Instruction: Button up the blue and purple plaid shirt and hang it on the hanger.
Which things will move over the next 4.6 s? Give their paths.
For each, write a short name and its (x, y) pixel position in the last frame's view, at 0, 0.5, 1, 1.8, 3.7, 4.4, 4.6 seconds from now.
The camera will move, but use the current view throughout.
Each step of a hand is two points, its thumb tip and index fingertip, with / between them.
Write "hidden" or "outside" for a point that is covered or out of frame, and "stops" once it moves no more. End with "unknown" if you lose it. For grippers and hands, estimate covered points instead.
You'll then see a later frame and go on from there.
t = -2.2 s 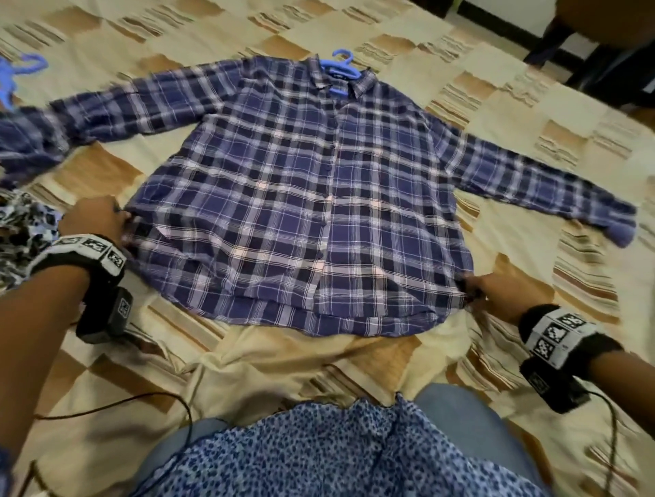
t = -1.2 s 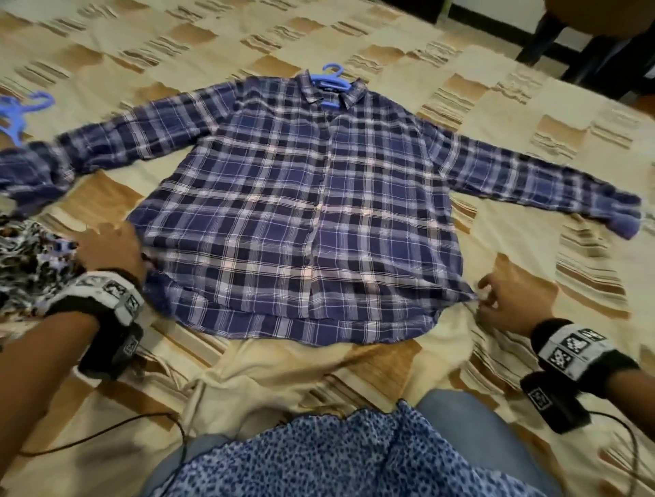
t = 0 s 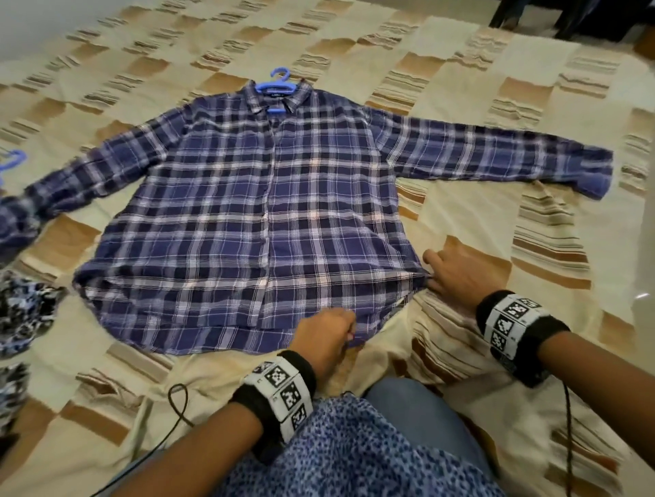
blue and purple plaid shirt on a blue hanger: (266, 217) (261, 218) (264, 207) (262, 186) (218, 192) (196, 175) (199, 177)
blue plastic hanger: (8, 161) (8, 161) (8, 161) (8, 161) outside outside outside
left hand: (346, 326)/(353, 325) (234, 292)/(236, 283) (125, 314)/(134, 294) (110, 248)/(112, 235) outside outside outside/(6, 237)
right hand: (423, 279)/(434, 265) (317, 278)/(321, 259) (220, 318)/(221, 320) (171, 207)/(187, 199) (200, 175)/(199, 133) (87, 176)/(108, 153) (73, 187)/(102, 158)

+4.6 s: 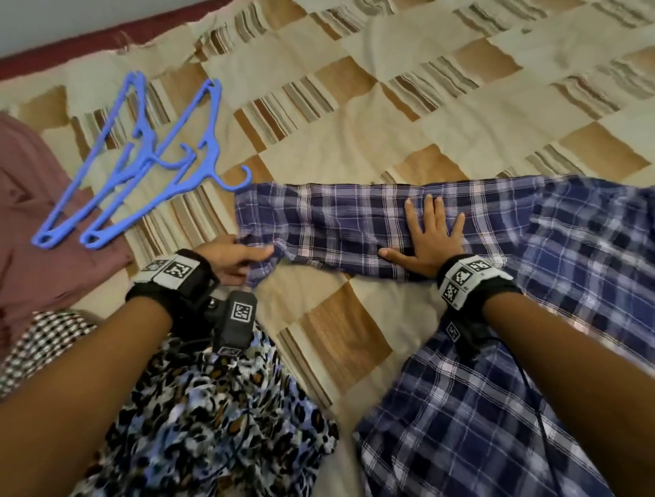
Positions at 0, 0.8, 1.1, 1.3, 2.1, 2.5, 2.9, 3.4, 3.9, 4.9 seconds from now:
blue and purple plaid shirt on a blue hanger: (558, 343) (561, 345) (554, 339) (547, 338) (508, 260) (517, 255) (570, 338) (611, 377) outside outside
left hand: (275, 252)/(265, 253) (245, 243)/(234, 254) (226, 236)/(237, 229) (218, 267)/(230, 258) (242, 256)/(240, 260) (221, 265)/(225, 262) (227, 241)/(210, 214) (276, 272)/(264, 214) (452, 336)/(437, 297) (384, 433)/(401, 404)
right hand: (375, 250)/(406, 202) (372, 264)/(409, 201) (373, 266)/(408, 202) (372, 267)/(405, 202) (238, 217)/(260, 215) (246, 197)/(242, 172) (280, 275)/(291, 231) (405, 247)/(412, 204) (476, 324)/(483, 280) outside

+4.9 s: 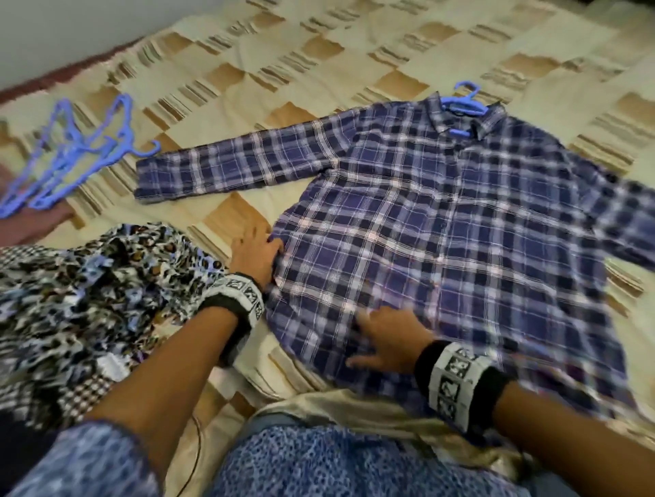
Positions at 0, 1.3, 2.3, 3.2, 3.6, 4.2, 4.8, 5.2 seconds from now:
blue and purple plaid shirt on a blue hanger: (440, 246) (432, 257) (416, 248) (412, 246) stops
left hand: (266, 267)/(277, 249) (237, 270)/(228, 275) (427, 412)/(422, 383) (405, 385)/(408, 390) (485, 344)/(476, 302) (459, 227)/(458, 211) (414, 167)/(411, 139) (411, 181)/(390, 124)
right hand: (347, 355)/(363, 321) (328, 359)/(321, 354) (539, 383)/(537, 385) (607, 438)/(610, 446) (484, 330)/(481, 296) (518, 252)/(540, 216) (488, 162)/(520, 137) (490, 156)/(498, 134)

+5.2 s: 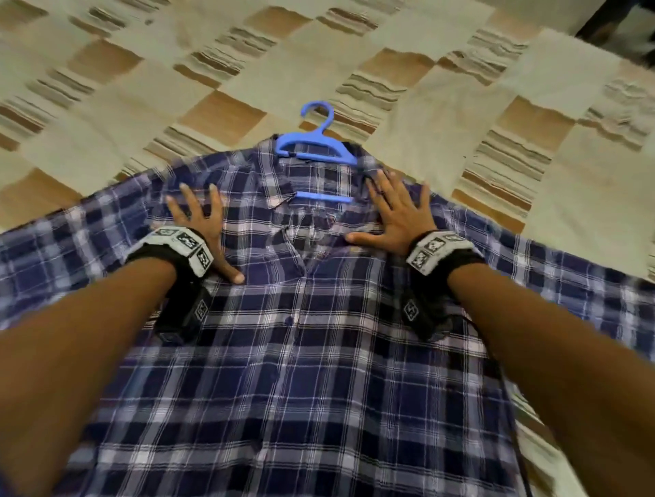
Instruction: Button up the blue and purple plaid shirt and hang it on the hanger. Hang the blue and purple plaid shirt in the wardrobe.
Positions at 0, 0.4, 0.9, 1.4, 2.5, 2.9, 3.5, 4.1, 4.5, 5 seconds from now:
blue and purple plaid shirt on a blue hanger: (292, 343) (292, 343) (305, 339) (303, 346) hidden hidden hidden hidden hidden hidden
left hand: (247, 282)/(210, 186) (248, 286)/(214, 190) (247, 286)/(216, 193) (231, 279)/(194, 198) unknown
right hand: (345, 237)/(363, 185) (294, 242)/(293, 196) (325, 134)/(361, 138) (356, 202)/(365, 199) unknown

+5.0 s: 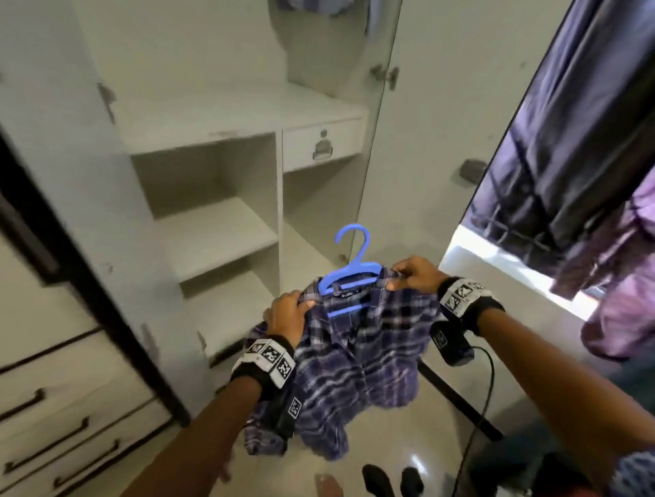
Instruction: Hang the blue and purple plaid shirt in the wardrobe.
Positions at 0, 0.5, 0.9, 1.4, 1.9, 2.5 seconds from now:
blue and purple plaid shirt on a blue hanger: (348, 369) (356, 117) outside outside outside outside
left hand: (310, 300)/(306, 301) (323, 23)/(311, 42) outside outside outside outside
right hand: (384, 287)/(404, 286) (421, 75)/(432, 77) outside outside outside outside

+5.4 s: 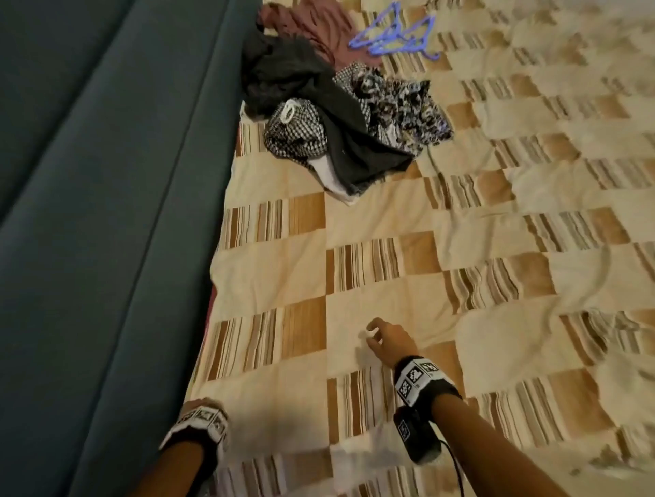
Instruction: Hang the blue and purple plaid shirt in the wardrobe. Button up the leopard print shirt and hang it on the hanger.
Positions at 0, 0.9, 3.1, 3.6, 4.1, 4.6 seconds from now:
blue plastic hanger: (409, 43) (409, 43) (523, 77) (572, 156) (613, 125) (613, 125)
leopard print shirt: (404, 111) (404, 111) (404, 111) (463, 85) (551, 63) (517, 166)
left hand: (242, 396)/(243, 379) (291, 106)/(280, 89) (380, 91)/(371, 90) (541, 3)/(533, 4) outside (528, 76)/(545, 59)
right hand: (368, 336)/(368, 329) (495, 15)/(504, 10) (530, 131)/(526, 137) (555, 187)/(585, 185) (542, 77)/(574, 72) (541, 180)/(549, 186)

